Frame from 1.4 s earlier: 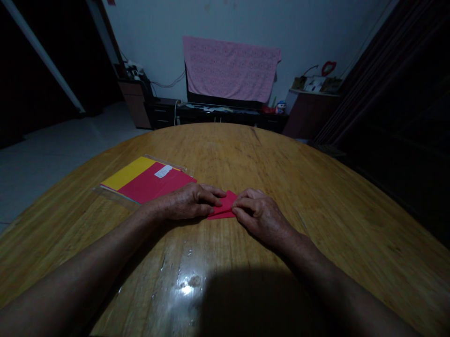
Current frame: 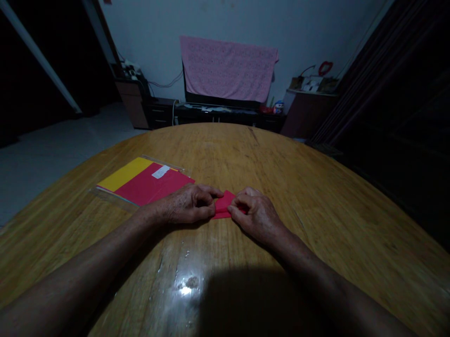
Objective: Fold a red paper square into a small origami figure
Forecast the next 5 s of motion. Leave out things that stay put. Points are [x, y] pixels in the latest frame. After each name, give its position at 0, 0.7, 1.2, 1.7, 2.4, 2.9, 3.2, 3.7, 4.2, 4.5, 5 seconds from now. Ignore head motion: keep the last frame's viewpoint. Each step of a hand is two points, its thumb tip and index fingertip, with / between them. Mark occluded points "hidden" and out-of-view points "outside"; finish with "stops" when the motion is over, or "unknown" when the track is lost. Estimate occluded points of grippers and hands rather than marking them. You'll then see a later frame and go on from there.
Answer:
left hand: [215, 213]/[209, 220] [211, 210]/[215, 214] [211, 211]/[225, 213] [210, 212]/[230, 213] [209, 212]/[228, 214] [209, 211]/[228, 212] [209, 211]/[228, 212] [210, 210]/[228, 212] [210, 211]/[227, 213] [209, 210]/[228, 214] [209, 212]/[228, 217]
right hand: [232, 206]/[234, 211] [232, 206]/[235, 212] [233, 207]/[233, 210] [238, 206]/[241, 211] [250, 208]/[247, 210] [254, 207]/[251, 210] [252, 205]/[252, 211] [253, 205]/[256, 212] [256, 205]/[249, 207] [245, 210]/[237, 214] [246, 220]/[228, 218]

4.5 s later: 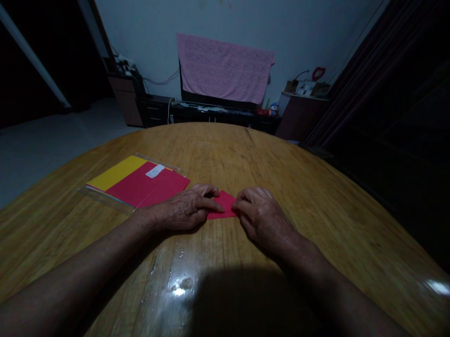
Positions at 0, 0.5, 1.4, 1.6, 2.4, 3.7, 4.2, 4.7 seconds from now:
left hand: [205, 210]/[223, 214] [205, 213]/[223, 217] [205, 212]/[223, 217] [206, 212]/[223, 217] [197, 206]/[219, 201] [203, 210]/[221, 206] [201, 212]/[220, 206] [200, 211]/[222, 199]
right hand: [240, 211]/[233, 214] [241, 220]/[223, 218] [258, 208]/[247, 213] [237, 211]/[223, 217] [236, 218]/[219, 217] [246, 215]/[230, 217] [248, 206]/[236, 205] [241, 206]/[241, 206]

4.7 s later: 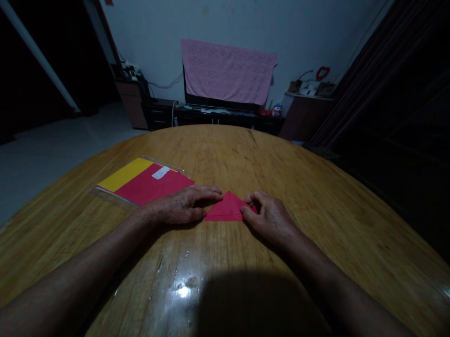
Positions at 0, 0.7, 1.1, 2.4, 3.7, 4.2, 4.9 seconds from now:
folded red origami paper: [230, 208] [235, 198] [240, 193] [223, 177] [237, 195] [233, 197] [230, 196]
left hand: [204, 212]/[226, 200] [217, 203]/[227, 197] [230, 207]/[239, 204] [228, 185]/[228, 193] [229, 206]/[227, 206] [226, 205]/[222, 211] [223, 201]/[220, 209]
right hand: [245, 207]/[245, 207] [248, 198]/[247, 194] [249, 192]/[248, 187] [242, 178]/[238, 171] [243, 192]/[239, 193] [245, 192]/[240, 187] [241, 202]/[239, 208]

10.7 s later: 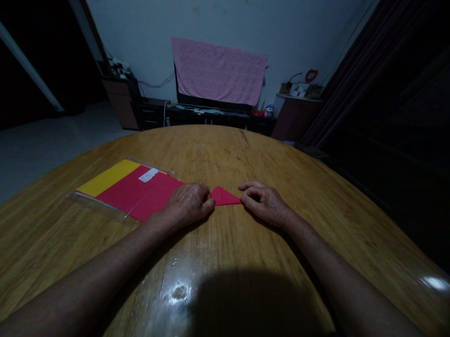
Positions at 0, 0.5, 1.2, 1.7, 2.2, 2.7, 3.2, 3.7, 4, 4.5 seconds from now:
right hand: [242, 197]/[245, 205] [243, 198]/[247, 204] [241, 198]/[235, 202] [234, 199]/[234, 208] [236, 199]/[231, 204] [231, 209]/[221, 208] [241, 208]/[229, 209] [248, 199]/[242, 203] [231, 204]/[219, 206] [231, 206]/[216, 208]

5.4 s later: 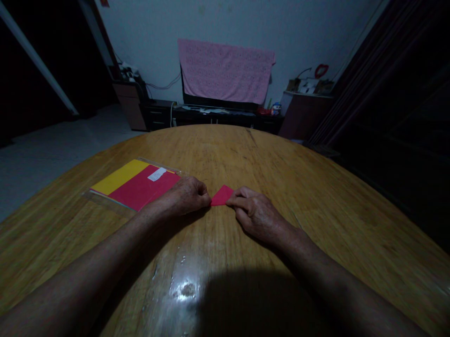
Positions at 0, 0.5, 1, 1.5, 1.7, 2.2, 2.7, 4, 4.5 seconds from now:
left hand: [208, 200]/[205, 205] [206, 200]/[204, 204] [204, 200]/[203, 203] [203, 200]/[203, 202] [204, 201]/[203, 203] [204, 201]/[208, 203] [208, 203]/[218, 210] unknown
right hand: [237, 207]/[224, 208] [236, 209]/[223, 210] [227, 211]/[216, 209] [220, 215]/[212, 211] [220, 215]/[210, 210] [235, 209]/[224, 206] [236, 209]/[225, 208] [248, 207]/[238, 211] [252, 203]/[247, 211]

